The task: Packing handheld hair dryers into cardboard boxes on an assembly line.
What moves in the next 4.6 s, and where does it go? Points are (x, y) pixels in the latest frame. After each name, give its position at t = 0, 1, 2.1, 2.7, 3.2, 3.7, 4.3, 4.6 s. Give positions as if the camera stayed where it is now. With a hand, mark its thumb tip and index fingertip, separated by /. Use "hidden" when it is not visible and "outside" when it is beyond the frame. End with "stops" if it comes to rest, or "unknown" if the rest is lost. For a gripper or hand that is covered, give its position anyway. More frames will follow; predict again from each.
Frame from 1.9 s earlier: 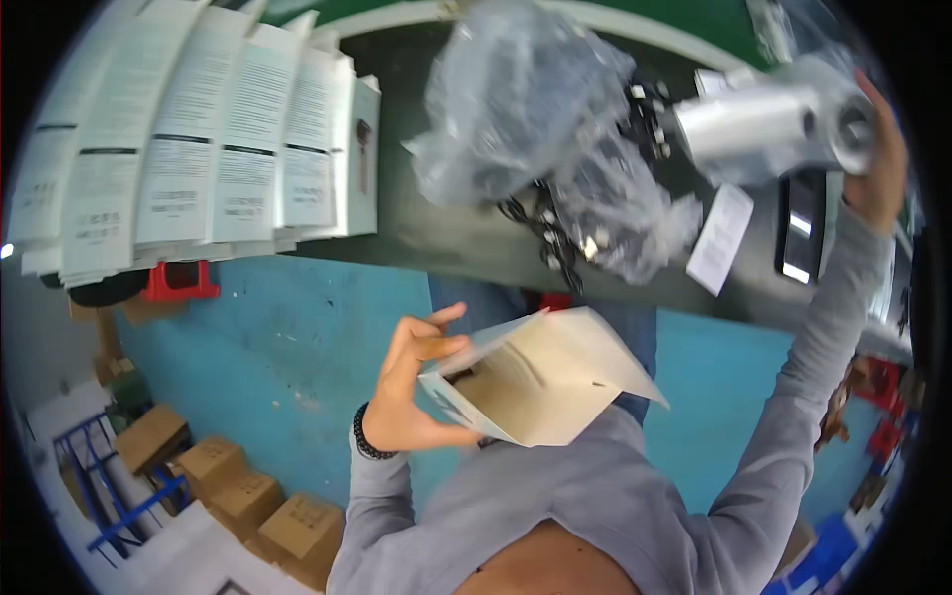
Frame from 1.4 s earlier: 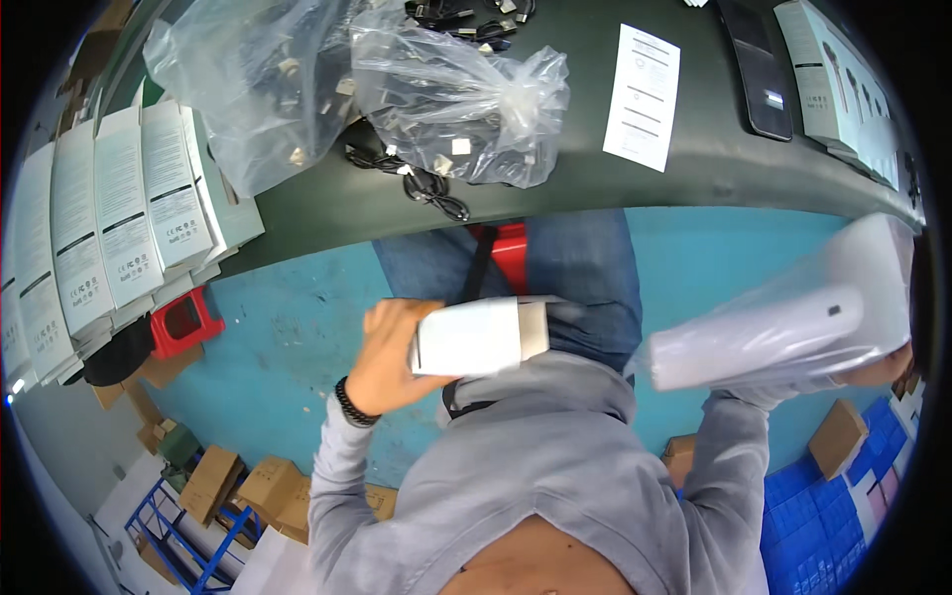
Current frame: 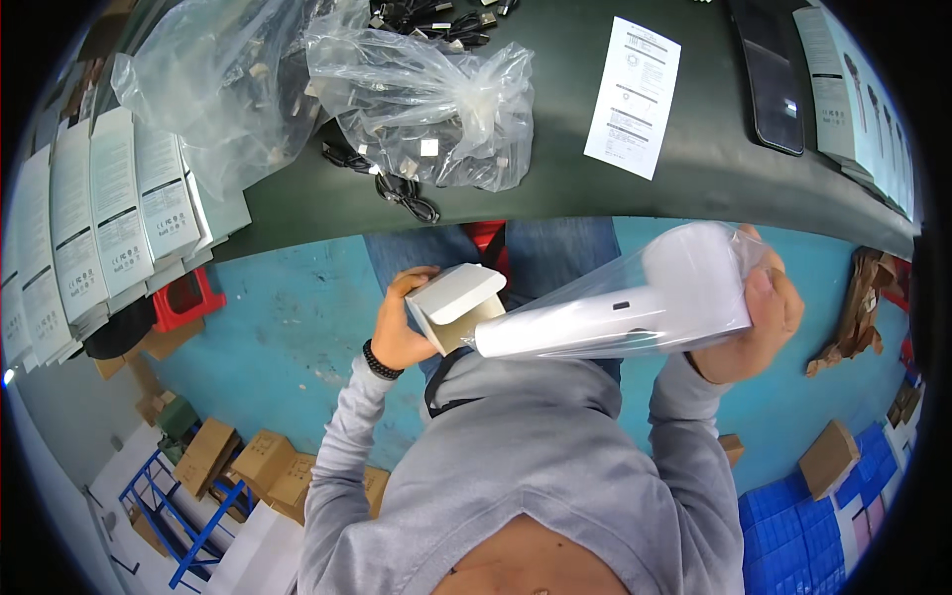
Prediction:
pale green product box: (454, 309) (467, 304) (514, 321) (518, 353) (521, 363) (514, 360) (513, 360) (522, 353)
white hair dryer in clear bag: (625, 308) (500, 299) hidden hidden hidden hidden hidden hidden
left hand: (464, 330)/(426, 275) (482, 338)/(445, 275) (536, 363)/(524, 298) (513, 351)/(509, 314) (516, 337)/(512, 302) (499, 316)/(506, 302) (502, 317)/(508, 310) (517, 300)/(527, 292)
right hand: (745, 278)/(742, 290) (512, 316)/(555, 344) (545, 319)/(546, 301) (540, 336)/(540, 308) (541, 335)/(529, 305) (550, 317)/(547, 300) (549, 329)/(551, 315) (562, 314)/(568, 304)

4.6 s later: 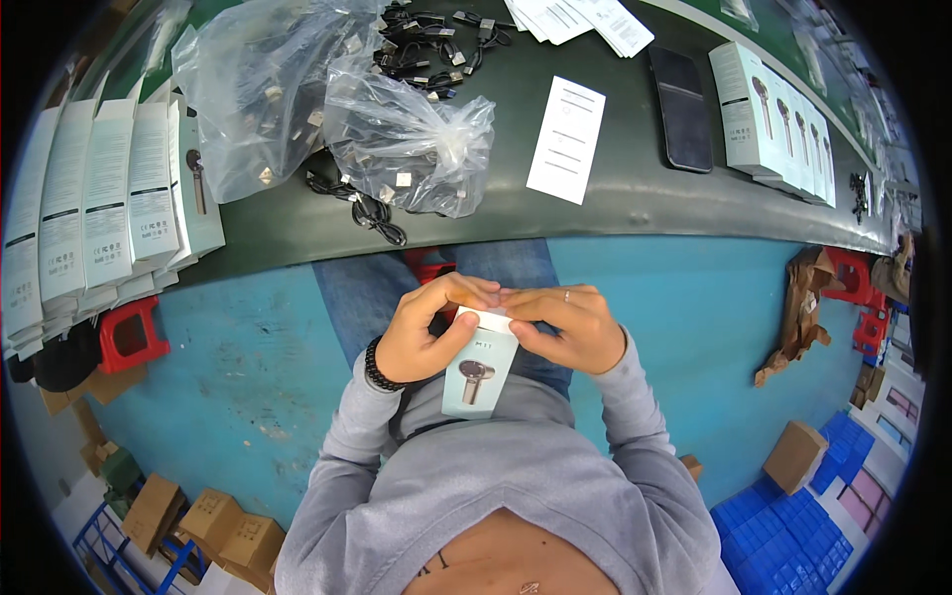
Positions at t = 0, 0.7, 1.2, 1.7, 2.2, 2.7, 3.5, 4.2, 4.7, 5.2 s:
pale green product box: (480, 361) (478, 368) (480, 367) (482, 362) (581, 286) (830, 156) (888, 192) stops
left hand: (473, 314)/(481, 308) (473, 339)/(470, 330) (474, 334)/(476, 325) (496, 345)/(490, 331) (582, 315)/(558, 243) (467, 302)/(464, 262) unknown
right hand: (513, 324)/(518, 315) (513, 343)/(513, 327) (513, 349)/(514, 329) (502, 357)/(504, 332) (584, 361)/(614, 281) (849, 176)/(849, 171) (734, 20)/(726, 11) outside (730, 55)/outside (451, 230)/(519, 43)

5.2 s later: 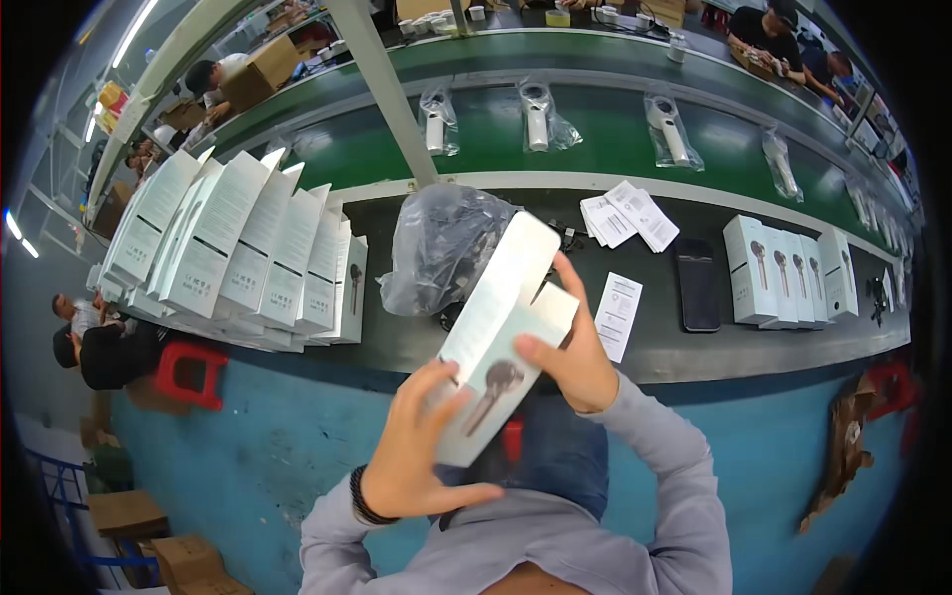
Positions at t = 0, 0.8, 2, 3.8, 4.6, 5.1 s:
pale green product box: (498, 350) (398, 370) (453, 439) (404, 491) (432, 456) (456, 444)
white hair dryer in clear bag: (537, 118) (573, 130) (642, 361) (518, 466) hidden hidden
left hand: (486, 457)/(487, 393) (389, 415)/(372, 353) (427, 464)/(429, 404) (380, 516)/(402, 473) (426, 490)/(425, 435) (456, 485)/(450, 432)
right hand: (519, 347)/(561, 255) (524, 93)/(534, 86) (633, 267)/(656, 256) (555, 391)/(593, 411) (449, 408)/(465, 422) (473, 440)/(459, 432)

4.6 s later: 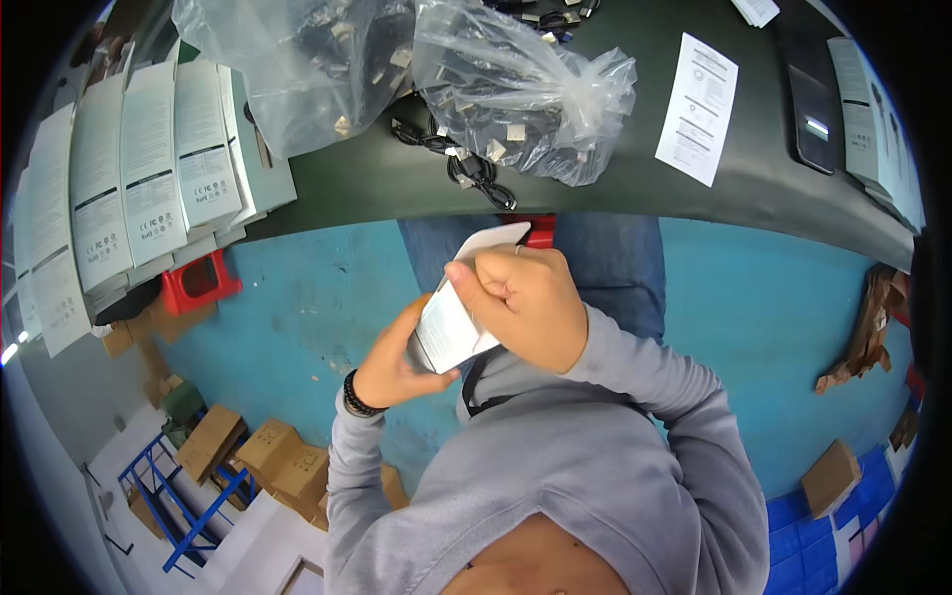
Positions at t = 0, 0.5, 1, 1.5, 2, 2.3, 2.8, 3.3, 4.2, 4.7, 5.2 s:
pale green product box: (454, 320) (483, 300) (513, 301) (534, 331) (543, 334) (557, 341) (553, 346) (552, 341) (613, 325) hidden hidden
left hand: (453, 377)/(437, 299) (490, 367)/(471, 287) (509, 363)/(481, 281) (540, 357)/(522, 282) (538, 321)/(542, 296) (553, 325)/(562, 305) (544, 318)/(534, 299) (536, 311)/(540, 304) (610, 322)/(596, 321) (692, 300)/(695, 215) (478, 285)/(469, 252)
right hand: (460, 283)/(490, 299) (506, 312)/(482, 304) (577, 283)/(549, 235) (567, 321)/(559, 285) (563, 325)/(554, 299) (592, 297)/(579, 259) (570, 323)/(558, 277) (578, 318)/(573, 300) (582, 380)/(642, 303) unknown

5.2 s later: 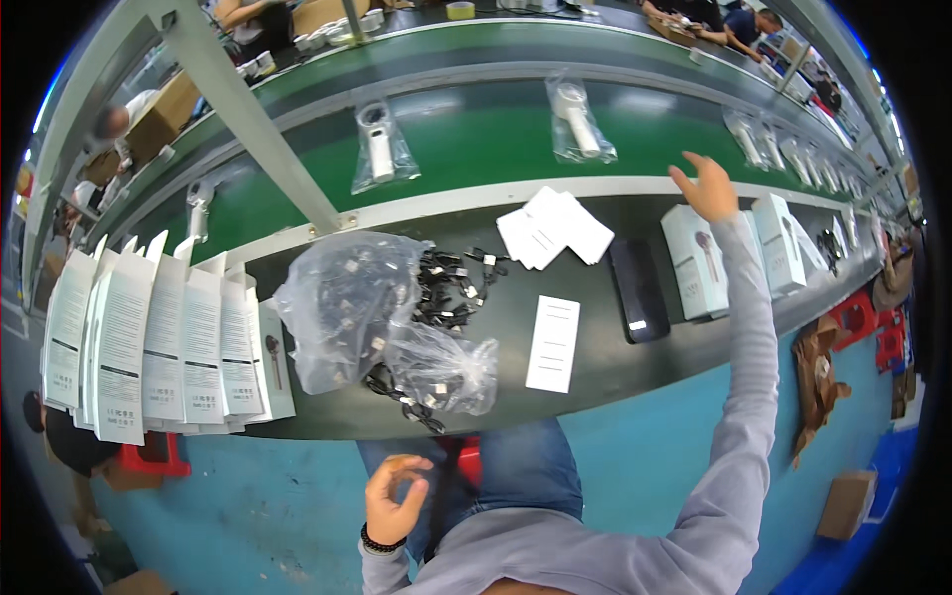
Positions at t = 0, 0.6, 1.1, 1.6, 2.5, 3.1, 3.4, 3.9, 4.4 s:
pale green product box: (803, 250) (803, 250) (803, 250) (803, 250) (791, 265) (801, 256) (793, 243) (805, 265) (805, 265)
white hair dryer in clear bag: (576, 120) (574, 137) (614, 149) (488, 472) (485, 461) (490, 450) (482, 458) (507, 450) (469, 490)
left hand: (426, 480)/(418, 460) (413, 471)/(410, 458) (424, 520)/(430, 491) (502, 500)/(483, 421) (521, 483)/(482, 429) (527, 474)/(488, 419) (518, 479)/(480, 427) (539, 478)/(498, 421) (510, 505)/(467, 450)
right hand: (676, 171)/(689, 152) (554, 94)/(562, 86) (616, 67)/(603, 73) (514, 464)/(506, 466) (789, 282)/(807, 272) (819, 271)/(808, 270) (803, 256)/(791, 257) (681, 462)/(675, 345) (470, 477)/(497, 473)

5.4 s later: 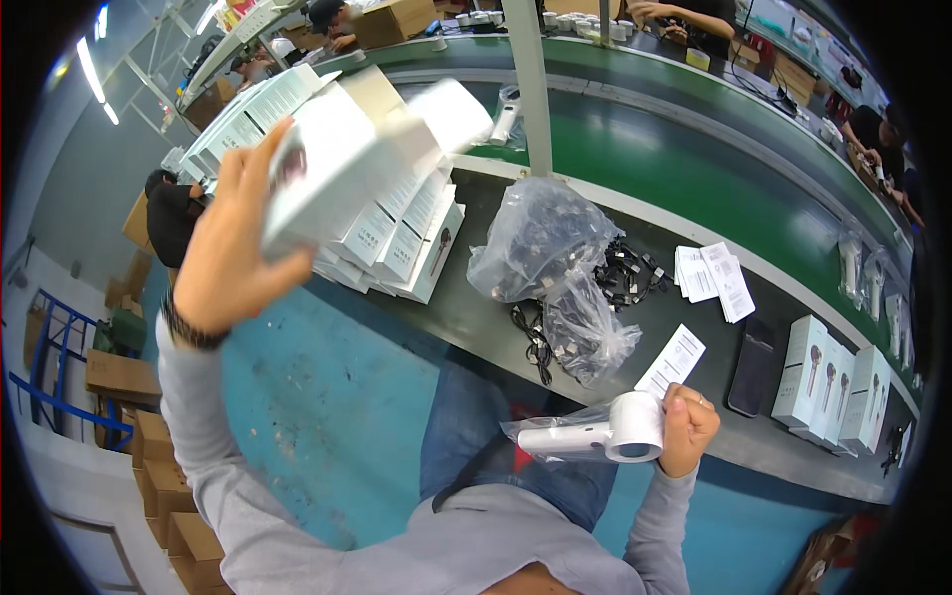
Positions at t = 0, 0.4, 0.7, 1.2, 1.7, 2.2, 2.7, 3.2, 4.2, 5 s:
white hair dryer in clear bag: (598, 434) (601, 464) (605, 469) (616, 490) (608, 468) (604, 454) (578, 430) (559, 442) (522, 461) hidden
pale green product box: (350, 161) (491, 455) (482, 485) (470, 459) (458, 436) (454, 436) (467, 443) (499, 447) (525, 456) (513, 476)
left hand: (298, 247)/(294, 124) (449, 489)/(456, 444) (443, 506)/(454, 467) (440, 478)/(455, 433) (431, 459)/(442, 413) (434, 461)/(438, 409) (446, 475)/(456, 417) (473, 483)/(484, 430) (489, 504)/(514, 437) (511, 478)/(515, 454)
right hand: (669, 399)/(673, 427) (658, 427)/(667, 454) (673, 440)/(679, 466) (706, 458)/(692, 485) (682, 444)/(681, 470) (672, 433)/(673, 463) (610, 416)/(621, 446) (535, 444)/(531, 442) (547, 475)/(548, 439) (529, 467)/(538, 437)

